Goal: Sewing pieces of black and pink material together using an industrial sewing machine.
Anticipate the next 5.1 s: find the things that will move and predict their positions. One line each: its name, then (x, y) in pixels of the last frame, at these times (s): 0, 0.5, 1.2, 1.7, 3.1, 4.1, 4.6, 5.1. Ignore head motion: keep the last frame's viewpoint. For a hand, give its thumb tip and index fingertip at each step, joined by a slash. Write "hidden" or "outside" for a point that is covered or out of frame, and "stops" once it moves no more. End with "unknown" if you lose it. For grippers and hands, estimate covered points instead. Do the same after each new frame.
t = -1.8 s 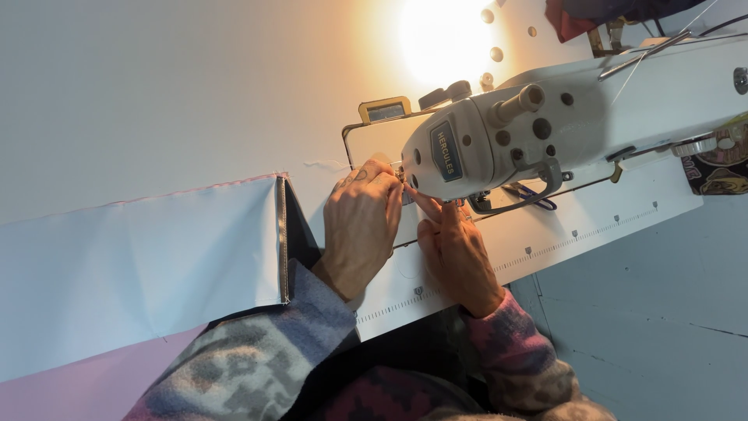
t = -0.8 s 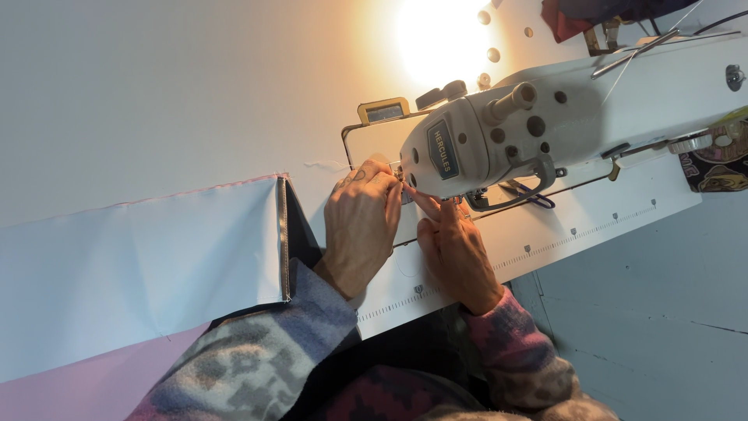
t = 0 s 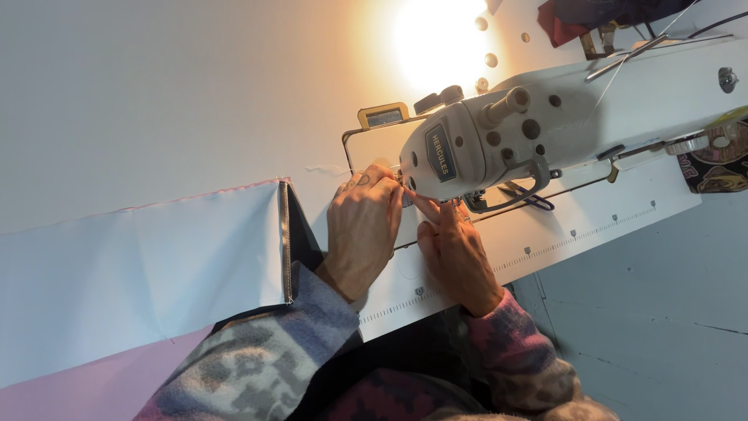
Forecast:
white sewing thread: (402, 184) (401, 183) (401, 183) (401, 183) (405, 195) (406, 201) (404, 199) (413, 222)
left hand: (401, 190)/(396, 197) (399, 191)/(396, 195) (400, 189)/(395, 192) (399, 188)/(395, 193) (402, 192)/(397, 189) (404, 198)/(398, 194) (399, 194)/(396, 188) (411, 223)/(403, 223)
right hand: (426, 228)/(420, 192) (426, 228)/(418, 193) (424, 228)/(418, 195) (425, 227)/(423, 201) (451, 222)/(460, 200) (446, 223)/(454, 200) (450, 223)/(457, 202) (510, 191)/(522, 181)

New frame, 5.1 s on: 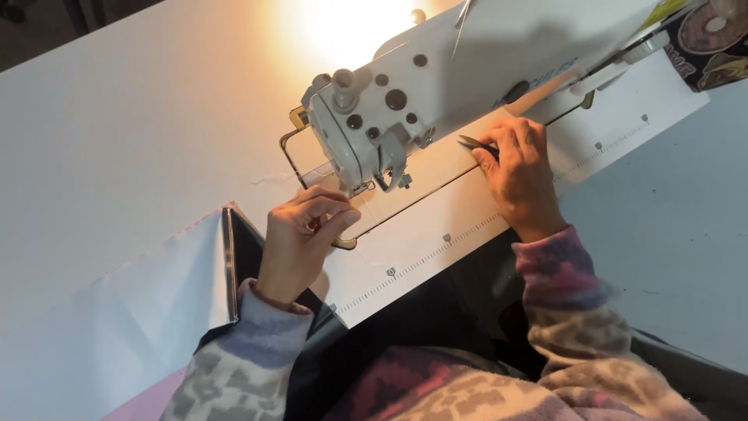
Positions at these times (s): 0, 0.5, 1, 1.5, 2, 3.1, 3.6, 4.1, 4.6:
blue thread snips: (485, 147) (437, 229) (403, 247) (440, 185) (461, 143) stops
white sewing thread: (360, 214) (372, 220) (385, 238) (379, 236) (371, 227) (373, 224) (346, 186) (340, 179) (342, 177)
left hand: (355, 216)/(351, 216) (368, 218)/(362, 212) (377, 246)/(377, 233) (373, 243)/(371, 230) (367, 236)/(363, 227) (369, 234)/(364, 226) (339, 188)/(337, 188) (339, 183)/(337, 188) (343, 183)/(337, 191)
right hand: (475, 154)/(483, 140) (437, 224)/(437, 213) (402, 250)/(397, 263) (443, 192)/(432, 206) (390, 230)/(391, 224) (378, 226)/(419, 228) (369, 220)/(365, 203) (348, 269)/(331, 240) (370, 213)/(369, 196)

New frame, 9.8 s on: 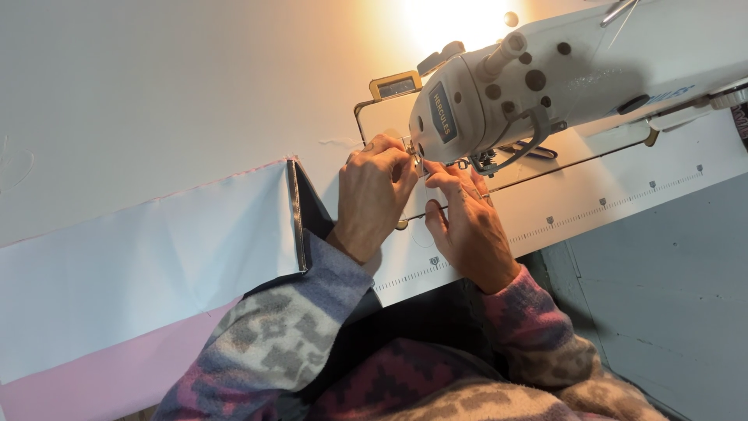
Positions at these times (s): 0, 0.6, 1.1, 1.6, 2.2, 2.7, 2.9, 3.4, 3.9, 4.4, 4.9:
white sewing thread: (413, 159) (413, 159) (411, 159) (413, 158) (416, 172) (411, 180) (412, 180) (416, 162) (411, 154) stops
right hand: (431, 206)/(434, 185) (431, 206)/(433, 185) (431, 205)/(434, 186) (432, 206)/(433, 185) (418, 209)/(430, 195) (403, 193)/(407, 186) (403, 194)/(407, 186) (452, 174)/(466, 170) (439, 182)/(419, 154) stops

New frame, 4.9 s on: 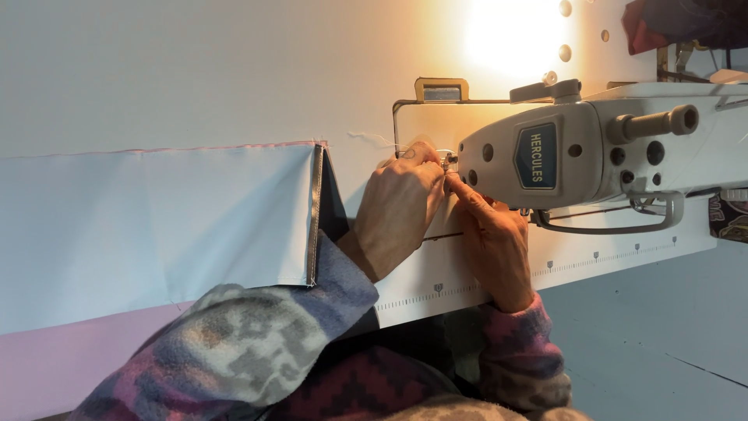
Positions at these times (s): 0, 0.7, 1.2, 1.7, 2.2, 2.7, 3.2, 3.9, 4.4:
white sewing thread: (444, 171) (447, 172) (449, 175) (449, 174) (449, 177) (486, 217) (512, 296) (479, 249) (427, 161)
left hand: (441, 183)/(437, 184) (447, 179)/(439, 182) (450, 181)/(444, 181) (448, 177)/(442, 177) (450, 178)/(444, 176) (449, 181)/(445, 176) (471, 296)/(485, 283) (479, 281)/(456, 283) (392, 112)/(403, 131)
right hand: (465, 208)/(453, 178) (464, 208)/(454, 176) (469, 199)/(470, 192) (464, 171)/(479, 144) (452, 188)/(466, 152) (551, 234)/(556, 234) (544, 344)/(555, 354) (522, 294)/(525, 285) (473, 217)/(452, 186)

